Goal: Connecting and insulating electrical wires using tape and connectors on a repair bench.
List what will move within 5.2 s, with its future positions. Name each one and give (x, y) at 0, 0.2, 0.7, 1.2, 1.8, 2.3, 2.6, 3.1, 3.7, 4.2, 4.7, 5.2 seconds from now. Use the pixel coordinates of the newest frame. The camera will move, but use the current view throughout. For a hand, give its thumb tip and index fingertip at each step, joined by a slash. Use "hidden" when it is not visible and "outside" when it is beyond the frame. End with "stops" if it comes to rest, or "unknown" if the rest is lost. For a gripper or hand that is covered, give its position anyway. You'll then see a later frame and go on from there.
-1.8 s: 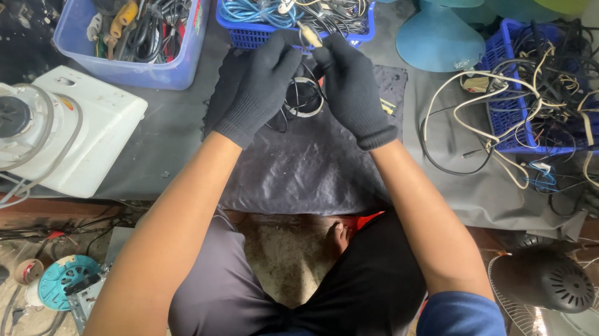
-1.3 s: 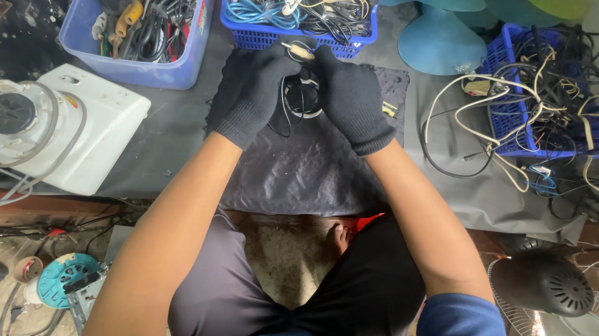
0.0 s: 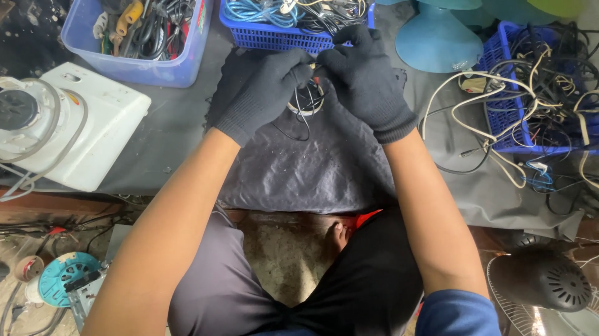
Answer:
black audio cable with cream and red plugs: (314, 77) (319, 78) (311, 92) (328, 54) (304, 59) (299, 62) (329, 56) (350, 54) (330, 61) (311, 56) (302, 62) (297, 63)
left hand: (310, 68)/(305, 81) (310, 76)/(311, 75) (302, 81)/(315, 67) (294, 50)/(300, 76) (297, 57)/(301, 55) (291, 54)/(299, 58) (318, 72)/(319, 57) (327, 98)/(318, 99) (313, 90)/(299, 86) (281, 74)/(287, 74) (288, 64)/(280, 57) (277, 34)/(302, 32)
right hand: (314, 74)/(319, 63) (313, 75)/(318, 67) (315, 72)/(317, 94) (336, 37)/(332, 65) (308, 55)/(316, 74) (295, 68)/(296, 74) (332, 38)/(324, 60) (370, 30)/(349, 46) (335, 32)/(331, 63) (315, 61)/(317, 77) (309, 76)/(311, 80) (310, 70)/(323, 67)

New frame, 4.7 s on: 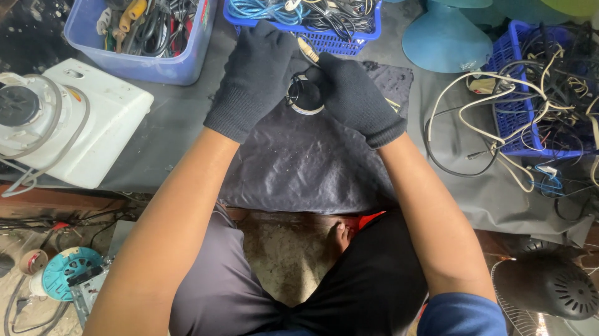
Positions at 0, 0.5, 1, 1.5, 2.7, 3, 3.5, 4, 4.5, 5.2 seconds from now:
black audio cable with cream and red plugs: (307, 61) (302, 61) (299, 62) (305, 62) (308, 57) (311, 50) (308, 62) (300, 72) (317, 68) (366, 58)
left hand: (292, 63)/(284, 55) (281, 32)/(307, 30) (310, 61)/(299, 67) (307, 66)/(301, 63) (295, 44)/(294, 66) (298, 43)/(300, 58) (311, 50)/(315, 47) (304, 50)/(301, 66) (309, 51)/(313, 52) (277, 64)/(295, 57)
right hand: (313, 75)/(315, 80) (315, 69)/(328, 66) (316, 86)/(313, 64) (306, 72)/(308, 70) (311, 62)/(320, 74) (328, 69)/(324, 58) (321, 66)/(325, 66) (297, 74)/(303, 62) (319, 54)/(311, 54) (387, 22)/(372, 37)

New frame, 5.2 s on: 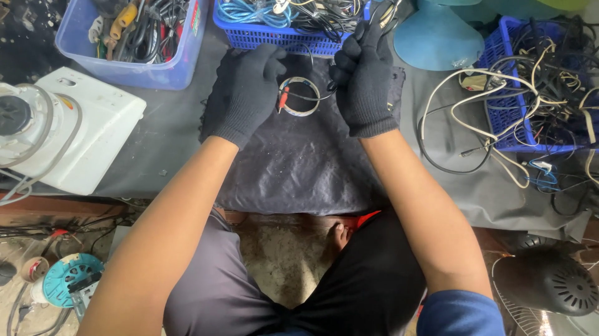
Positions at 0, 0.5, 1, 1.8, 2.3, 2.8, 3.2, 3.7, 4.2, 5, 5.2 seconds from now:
black audio cable with cream and red plugs: (356, 58) (365, 52) (358, 57) (303, 60) (293, 69) (298, 76) (297, 71) (301, 63) (295, 77) (310, 53) (305, 60)
left hand: (268, 66)/(286, 58) (313, 75)/(319, 59) (334, 99)/(323, 110) (308, 91)/(286, 98) (292, 67)/(306, 52) (293, 75)/(295, 70) (282, 71)/(288, 64) (272, 66)/(283, 59) (286, 74)/(298, 69) (284, 60)/(292, 68) (290, 64)/(294, 66)
right hand: (375, 22)/(361, 37) (386, 20)/(369, 38) (379, 22)/(358, 38) (298, 59)/(297, 71) (296, 86)/(293, 74) (306, 86)/(304, 60) (298, 81)/(292, 60) (298, 67)/(304, 49) (290, 83)/(290, 88) (316, 47)/(319, 73) (306, 51)/(317, 76)

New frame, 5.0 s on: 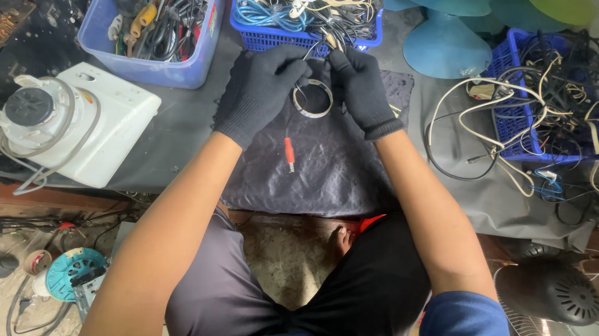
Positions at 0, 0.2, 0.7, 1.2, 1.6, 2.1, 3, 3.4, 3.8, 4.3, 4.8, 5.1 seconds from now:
black audio cable with cream and red plugs: (326, 56) (320, 62) (308, 69) (312, 64) (342, 65) (349, 59) (369, 61) (363, 61) (325, 71) (304, 78) (300, 62) (317, 62)
left hand: (300, 62)/(308, 70) (307, 66)/(311, 68) (301, 63)/(303, 70) (309, 62)/(299, 65) (320, 88)/(316, 92) (325, 85)/(320, 96) (344, 114)/(332, 119) (333, 105)/(332, 100) (324, 54)/(320, 79) (304, 45)/(301, 74) (288, 35)/(313, 46) (304, 60)/(307, 42)
right hand: (331, 50)/(332, 76) (321, 54)/(330, 79) (310, 67)/(309, 78) (306, 70)/(311, 79) (344, 39)/(340, 63) (356, 35)/(339, 62) (395, 30)/(374, 53) (388, 22)/(367, 49) (325, 46)/(327, 77) (301, 64)/(316, 95) (303, 81)/(308, 80) (328, 78)/(332, 71)

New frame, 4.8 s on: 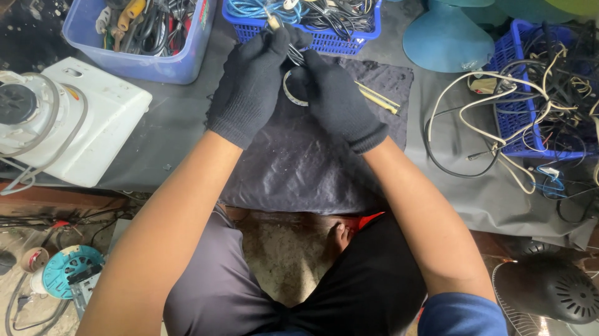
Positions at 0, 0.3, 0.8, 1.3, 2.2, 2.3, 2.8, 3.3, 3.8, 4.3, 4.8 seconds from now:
black audio cable with cream and red plugs: (295, 56) (314, 56) (310, 69) (279, 23) (273, 38) (274, 42) (290, 58) (289, 60) (281, 55) stops
thin roll of tape: (299, 87) (299, 87) (299, 87) (299, 87) (306, 87) (306, 89) (308, 94) (306, 93) (302, 95) (311, 96) (321, 100)
left hand: (281, 28)/(308, 40) (300, 54)/(302, 35) (285, 76)/(284, 81) (258, 48)/(258, 52) (287, 44)/(284, 67) (294, 48)/(287, 60) (299, 78)/(282, 90) (296, 70)/(272, 81) (291, 67)/(268, 85) (293, 67)/(265, 89) (297, 63)/(277, 93)
right hand: (299, 76)/(304, 75) (325, 72)/(329, 65) (316, 73)/(320, 66) (345, 58)/(334, 54) (314, 98)/(319, 99) (311, 97)/(318, 102) (308, 96)/(312, 98) (306, 92)/(313, 101) (303, 78)/(315, 91) (308, 93)/(302, 70) (312, 72)/(308, 83)

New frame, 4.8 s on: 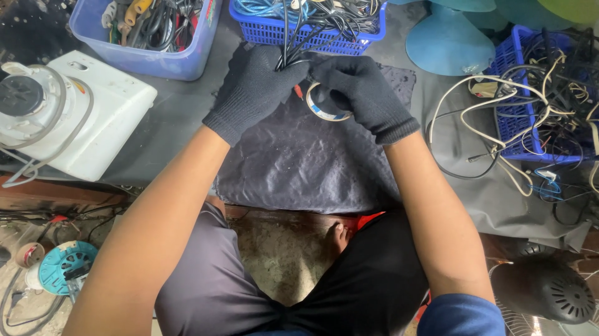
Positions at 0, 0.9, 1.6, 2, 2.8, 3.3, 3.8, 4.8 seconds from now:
black audio cable with cream and red plugs: (292, 54) (293, 56) (304, 58) (305, 57) (303, 53) (298, 51) (317, 51) (329, 72)
thin roll of tape: (328, 100) (327, 101) (318, 97) (315, 98) (318, 94) stops
left hand: (305, 62)/(284, 92) (289, 75)/(297, 55) (301, 80)/(298, 49) (303, 80)/(293, 54) (299, 72)/(286, 59) (296, 66)/(287, 45) (299, 74)/(313, 38) (301, 78)/(297, 80)
right hand: (319, 72)/(314, 82) (310, 76)/(327, 99) (313, 71)/(324, 94) (310, 70)/(326, 93) (320, 74)/(307, 66) (315, 77)/(308, 76) (314, 71)/(308, 82) (314, 86)/(304, 57)

